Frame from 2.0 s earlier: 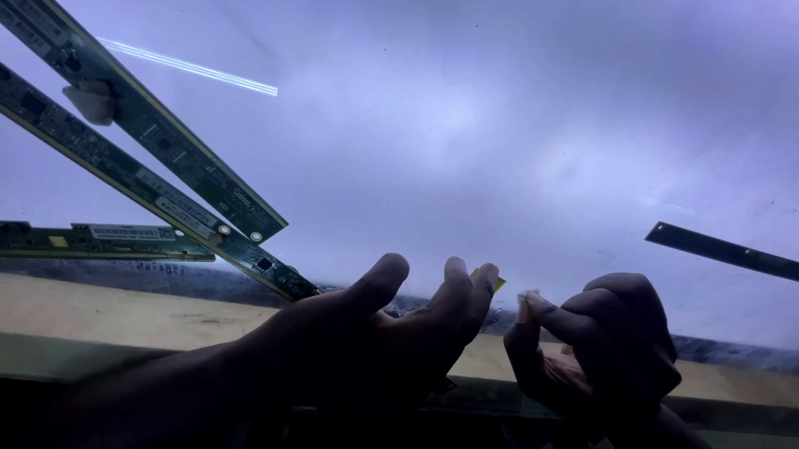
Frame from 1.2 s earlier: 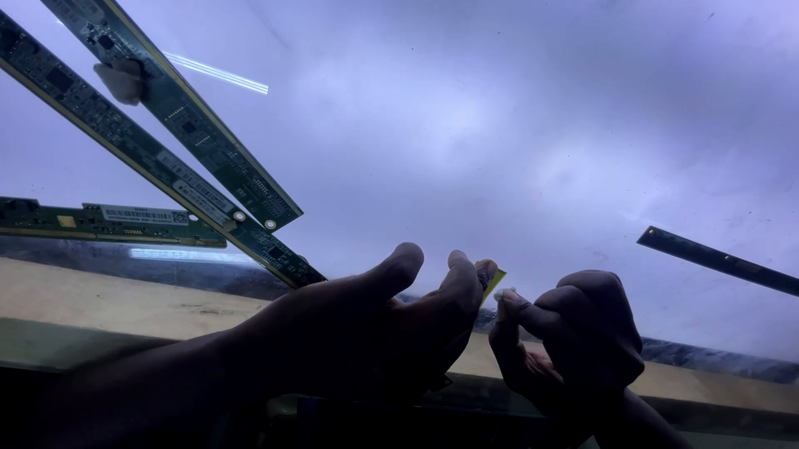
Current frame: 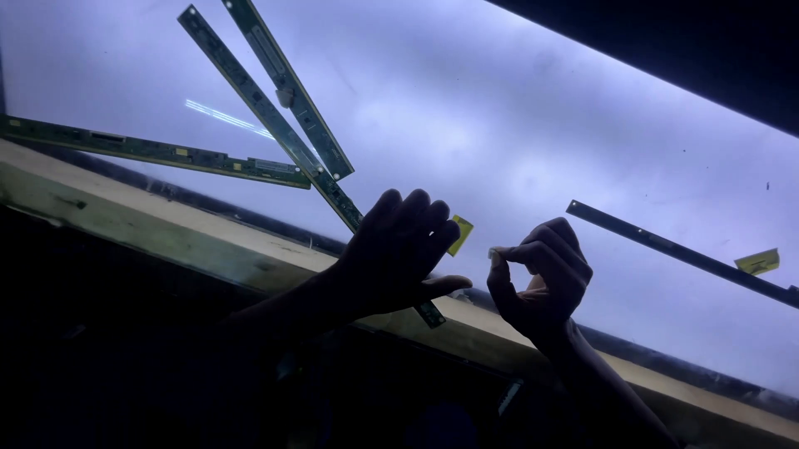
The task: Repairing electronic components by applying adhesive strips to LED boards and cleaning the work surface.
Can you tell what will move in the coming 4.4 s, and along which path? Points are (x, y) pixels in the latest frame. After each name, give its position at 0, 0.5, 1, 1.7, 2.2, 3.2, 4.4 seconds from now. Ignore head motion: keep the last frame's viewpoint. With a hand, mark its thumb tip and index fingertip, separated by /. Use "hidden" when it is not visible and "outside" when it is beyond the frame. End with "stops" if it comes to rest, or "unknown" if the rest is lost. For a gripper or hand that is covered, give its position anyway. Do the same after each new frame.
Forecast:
small yellow flex film strip: (459, 234) (391, 296) hidden hidden hidden hidden (435, 282)
small white cotton wad: (496, 253) (444, 227) (373, 279) (384, 282) outside outside (711, 374)
left hand: (467, 282)/(448, 238) (376, 303)/(367, 313) (244, 410)/(241, 423) (244, 446)/outside (320, 364)/(320, 358) (349, 394)/(350, 388) (420, 292)/(420, 289)
right hand: (491, 250)/(495, 255) (445, 228)/(452, 238) (365, 283)/(387, 279) (381, 284)/(398, 282) outside outside (728, 364)/(727, 389)

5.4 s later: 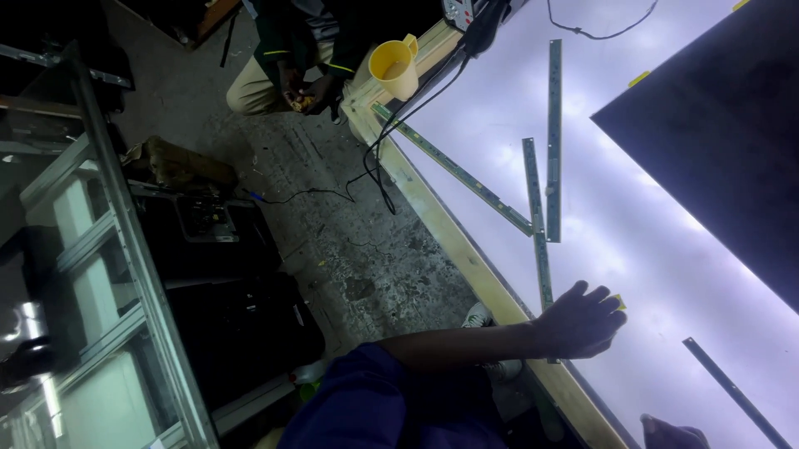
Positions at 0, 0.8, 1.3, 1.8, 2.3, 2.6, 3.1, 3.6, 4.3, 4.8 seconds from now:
small white cotton wad: hidden (637, 324) (611, 320) (609, 323) (614, 321) stops
left hand: (609, 330)/(608, 319) (589, 296)/(604, 298) (575, 300)/(589, 299) (579, 299)/(589, 295) (575, 300)/(591, 298) (575, 299)/(594, 299) (581, 295)/(605, 297) (582, 292)/(598, 294) (586, 293)/(595, 291) (585, 291)/(608, 295)

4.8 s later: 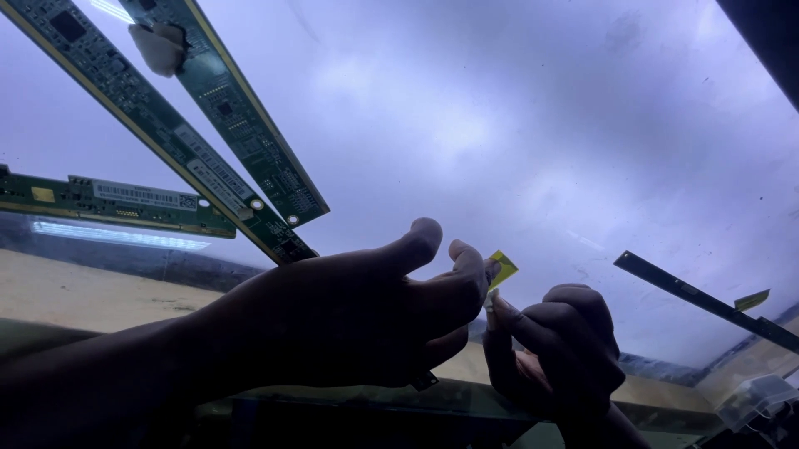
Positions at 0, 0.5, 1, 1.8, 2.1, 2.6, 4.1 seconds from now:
small yellow flex film strip: (501, 268) (507, 273) (512, 277) (519, 279) (518, 281) (519, 281) (525, 278)
small white cotton wad: (492, 297) (527, 299) (510, 295) (523, 295) (524, 293) (515, 286) (513, 285)
left hand: (424, 293)/(473, 278) (444, 308)/(464, 278) (447, 302)/(492, 271) (456, 316)/(492, 274) (450, 310)/(490, 278) (457, 318)/(496, 279) (457, 306)/(496, 271)
right hand: (503, 300)/(501, 307) (534, 295)/(540, 313) (517, 292)/(518, 310) (526, 291)/(526, 309) (527, 290)/(528, 305) (521, 286)/(525, 305) (524, 283)/(526, 304)

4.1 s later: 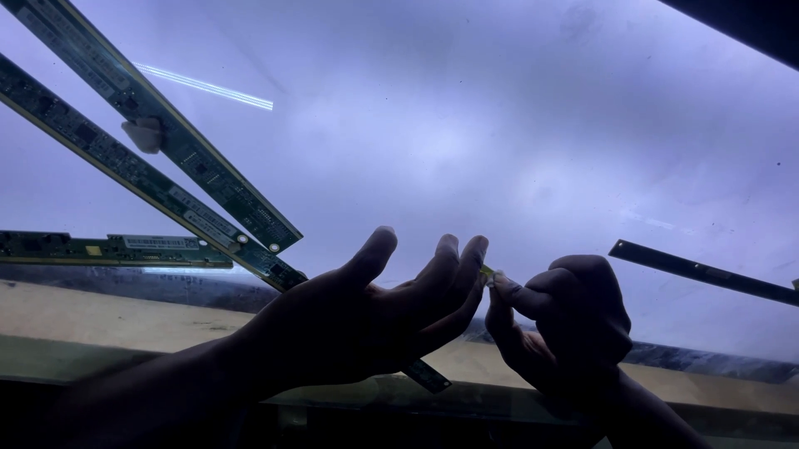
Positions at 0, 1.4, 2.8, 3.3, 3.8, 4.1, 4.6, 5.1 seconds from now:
small yellow flex film strip: (487, 272) (484, 283) (338, 242) (105, 328) (110, 341) stops
small white cotton wad: (492, 279) (489, 284) (531, 331) outside outside outside outside outside
left hand: (431, 305)/(465, 268) (436, 306)/(467, 268) (323, 388)/(318, 388) outside outside outside outside outside
right hand: (502, 277)/(506, 298) (499, 293)/(499, 292) (534, 331)/(534, 342) outside outside outside outside outside

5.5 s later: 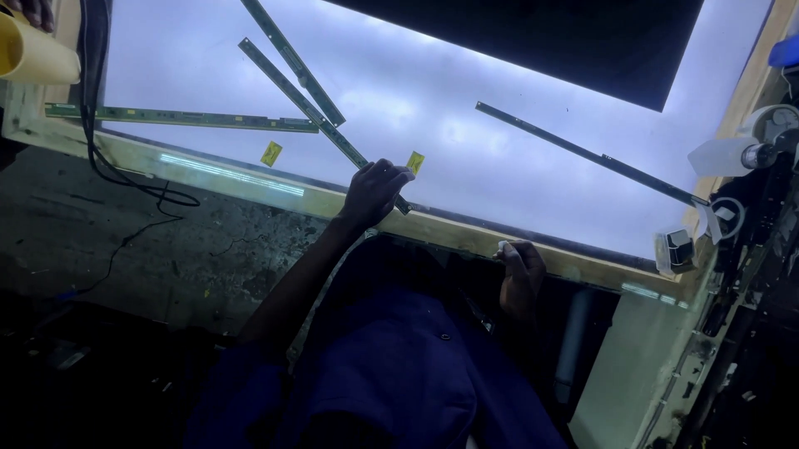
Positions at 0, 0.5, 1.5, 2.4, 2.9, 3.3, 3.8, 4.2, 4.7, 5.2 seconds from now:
small yellow flex film strip: (415, 162) (419, 159) (502, 220) (493, 240) (490, 250) (487, 254) (483, 262) (482, 264) (478, 266) (477, 269)
small white cotton wad: (507, 249) (517, 209) (471, 203) (476, 228) (473, 235) (472, 235) (469, 235) (468, 235) stops
left hand: (399, 180)/(411, 175) (410, 161)/(406, 158) (495, 215)/(491, 214) (497, 251)/(496, 240) (492, 256)/(490, 246) (491, 261)/(487, 249) (485, 261)/(485, 247) (482, 260)/(483, 248) (479, 259)/(479, 248) (477, 259)/(476, 251)
right hand: (506, 243)/(506, 245) (514, 206)/(515, 204) (509, 223)/(513, 232) (491, 246)/(497, 252) (488, 255)/(493, 262) (485, 258)/(492, 267) (484, 262)/(493, 270) (481, 266)/(492, 274) (477, 270)/(488, 277) (472, 272)/(484, 279)

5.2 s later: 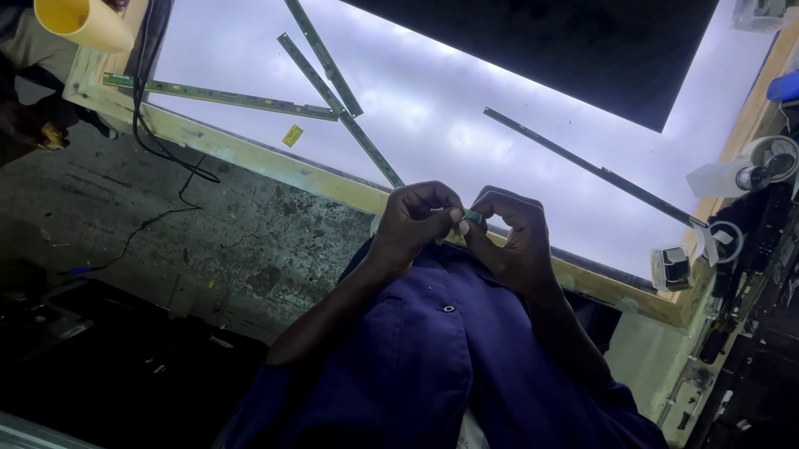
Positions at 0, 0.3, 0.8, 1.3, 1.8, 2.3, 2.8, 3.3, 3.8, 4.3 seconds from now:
small yellow flex film strip: (463, 227) (463, 227) (467, 219) (458, 219) (427, 224) (396, 232) (427, 201) (566, 159) (519, 148) (421, 149)
small white cotton wad: (458, 213) (457, 212) (457, 218) (456, 214) (435, 208) (407, 213) (455, 208) (499, 204) (499, 204) hidden
left hand: (464, 214)/(464, 210) (462, 211)/(464, 210) (460, 218)/(465, 213) (457, 219)/(457, 212) (418, 222)/(419, 222) (382, 234)/(384, 234) (344, 206)/(352, 208) (450, 209)/(482, 156) (360, 173)/(313, 113) (169, 197)/(41, 236)
right hand: (457, 221)/(468, 231) (456, 220)/(467, 232) (464, 216)/(474, 228) (454, 217)/(467, 230) (422, 219)/(432, 236) (394, 229)/(405, 242) (429, 198)/(437, 210) (564, 152)/(569, 160) (531, 140)/(527, 150) (431, 140)/(428, 152)

